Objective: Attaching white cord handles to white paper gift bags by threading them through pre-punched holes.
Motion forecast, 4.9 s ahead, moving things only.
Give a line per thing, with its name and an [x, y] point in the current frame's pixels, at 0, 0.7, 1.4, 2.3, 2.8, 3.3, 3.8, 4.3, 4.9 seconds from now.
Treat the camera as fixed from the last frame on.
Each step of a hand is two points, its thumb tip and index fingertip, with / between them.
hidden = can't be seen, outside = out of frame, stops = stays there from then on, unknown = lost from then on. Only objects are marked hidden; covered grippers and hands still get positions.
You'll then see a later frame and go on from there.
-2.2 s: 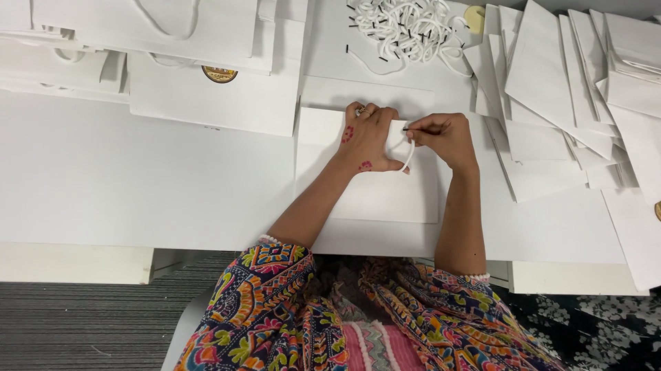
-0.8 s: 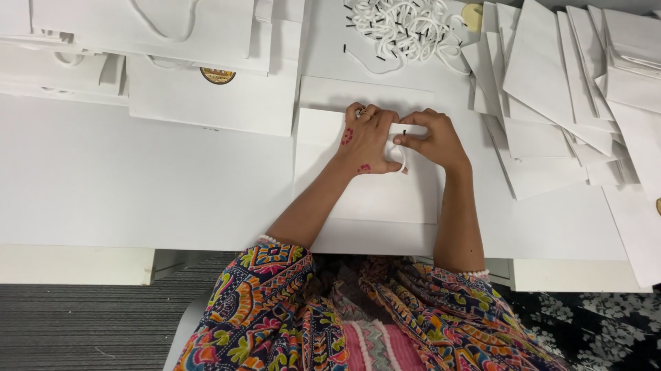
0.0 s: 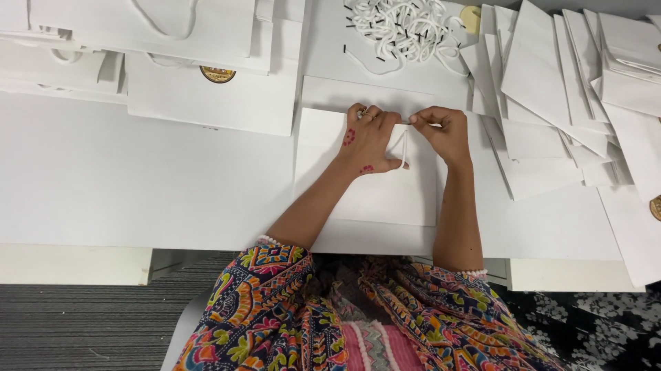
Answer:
white paper gift bag with gold logo: [367, 161] [365, 143] [381, 130] [377, 134] [377, 133] [386, 125] [408, 73] [334, 38] outside
white cord with black tips: [404, 150] [397, 159] [381, 163] [374, 169] [379, 147] [376, 144] [372, 83] [312, 23] hidden
left hand: [403, 166]/[396, 121] [399, 192]/[412, 116] [349, 95]/[350, 88] [349, 84]/[341, 96] [352, 87]/[346, 96] [326, 108]/[318, 86] [330, 81]/[297, 73] [333, 78]/[288, 57] outside
right hand: [413, 118]/[414, 119] [417, 115]/[427, 104] [400, 134]/[421, 121] [358, 146]/[365, 146] [431, 93]/[428, 100] [423, 129]/[454, 116] [458, 96]/[486, 85] [439, 91]/[449, 75] [431, 92]/[439, 79]

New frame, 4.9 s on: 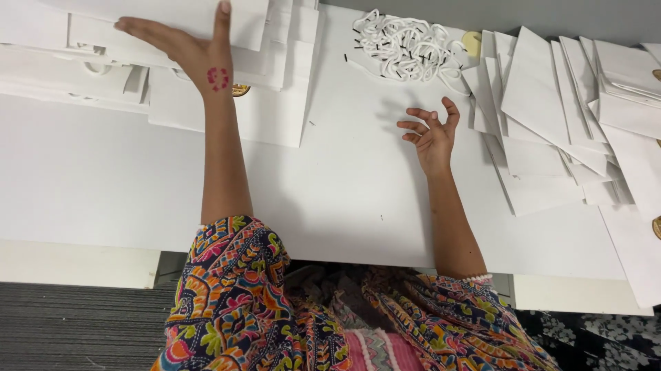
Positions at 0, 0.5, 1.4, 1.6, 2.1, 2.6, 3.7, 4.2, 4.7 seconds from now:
white paper gift bag with gold logo: [535, 91] [535, 91] [553, 71] [577, 71] [455, 76] [394, 152] [384, 173] stops
white cord with black tips: [376, 80] [376, 80] [376, 80] [376, 80] [376, 80] [376, 80] [376, 80] [392, 105] [389, 112]
left hand: [215, 7]/[120, 23] [292, 45]/[215, 26] [397, 147]/[386, 113] [394, 145]/[384, 113] [367, 120]/[360, 99] [345, 115]/[321, 86] [353, 206]/[380, 141] stops
right hand: [435, 110]/[443, 98] [422, 117]/[442, 101] [558, 122]/[564, 108] [591, 137]/[582, 123] [551, 118]/[541, 102] [504, 124]/[490, 134] [391, 121]/[390, 98] [394, 109]/[390, 102] [388, 120]/[381, 111]

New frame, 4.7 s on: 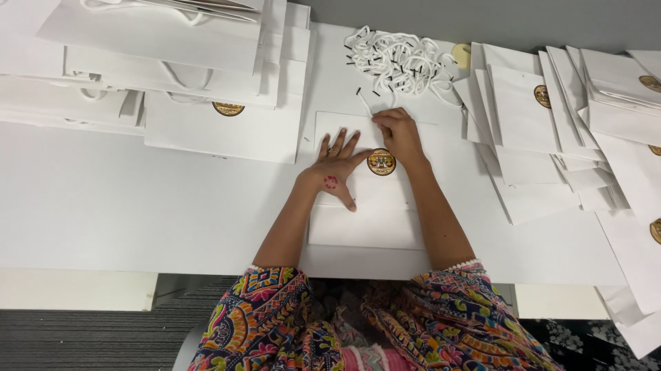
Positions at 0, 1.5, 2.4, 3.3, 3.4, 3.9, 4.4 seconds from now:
white cord with black tips: [378, 120] [391, 120] [389, 132] [389, 136] [388, 136] [390, 140] [401, 140]
left hand: [346, 214]/[371, 149] [349, 182]/[361, 157] [348, 175]/[359, 162] [348, 167]/[356, 169] stops
right hand: [378, 127]/[371, 118] [380, 147]/[376, 143] [361, 169]/[356, 165] [357, 172]/[358, 168] [358, 175]/[359, 170] [370, 164]/[376, 169] [435, 112]/[435, 124]

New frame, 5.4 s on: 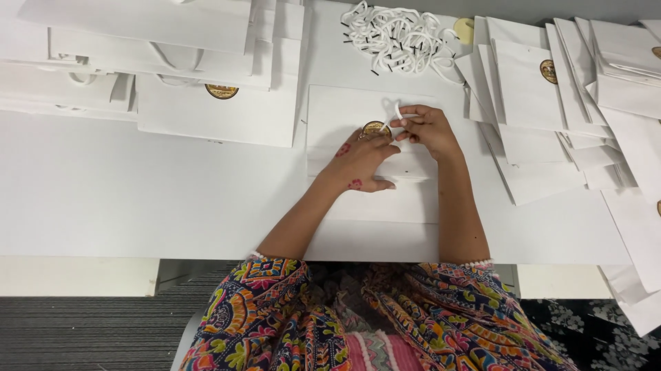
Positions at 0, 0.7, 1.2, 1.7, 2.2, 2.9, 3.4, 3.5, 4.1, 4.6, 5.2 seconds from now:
white cord with black tips: [389, 120] [391, 115] [390, 121] [390, 126] [389, 125] [391, 128] [389, 132] [389, 133] [389, 133] [397, 130] [398, 129]
left hand: [388, 186]/[396, 150] [389, 159]/[380, 160] [375, 151]/[378, 149] [376, 151]/[376, 151] [376, 149]/[375, 149] [382, 141]/[374, 146] stops
right hand: [402, 121]/[400, 113] [408, 121]/[413, 119] [404, 142]/[410, 131] [406, 145]/[404, 141] [403, 146]/[401, 144] [404, 154]/[403, 139] [402, 154]/[396, 146] [401, 161]/[398, 151] [402, 130]/[392, 128] [412, 129]/[412, 134] [406, 143]/[405, 119]

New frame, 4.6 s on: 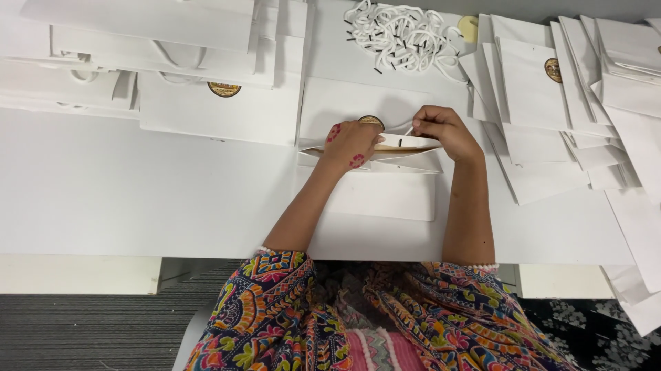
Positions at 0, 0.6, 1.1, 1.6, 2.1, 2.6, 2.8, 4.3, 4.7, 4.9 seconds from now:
white paper gift bag with gold logo: [368, 153] [368, 153] [366, 154] [374, 166] [373, 163] [375, 154] [376, 153] [381, 157] [378, 154] [376, 150]
white cord with black tips: hidden hidden hidden hidden hidden hidden hidden [522, 72] [411, 140] [378, 146]
left hand: [381, 138]/[373, 142] [382, 138]/[374, 141] [379, 135]/[375, 132] [353, 171]/[359, 144] [355, 136]/[347, 119] [367, 126]/[351, 100] [368, 125]/[351, 101] [366, 140]/[348, 112] [367, 139]/[348, 110] [360, 137]/[349, 109]
right hand: [413, 125]/[414, 130] [408, 140]/[406, 116] [409, 146]/[404, 137] [415, 142]/[410, 138] [408, 132]/[411, 128] [414, 99]/[422, 104] [414, 97]/[421, 97] [577, 50]/[568, 57] [415, 99]/[413, 97] [367, 112]/[367, 112]

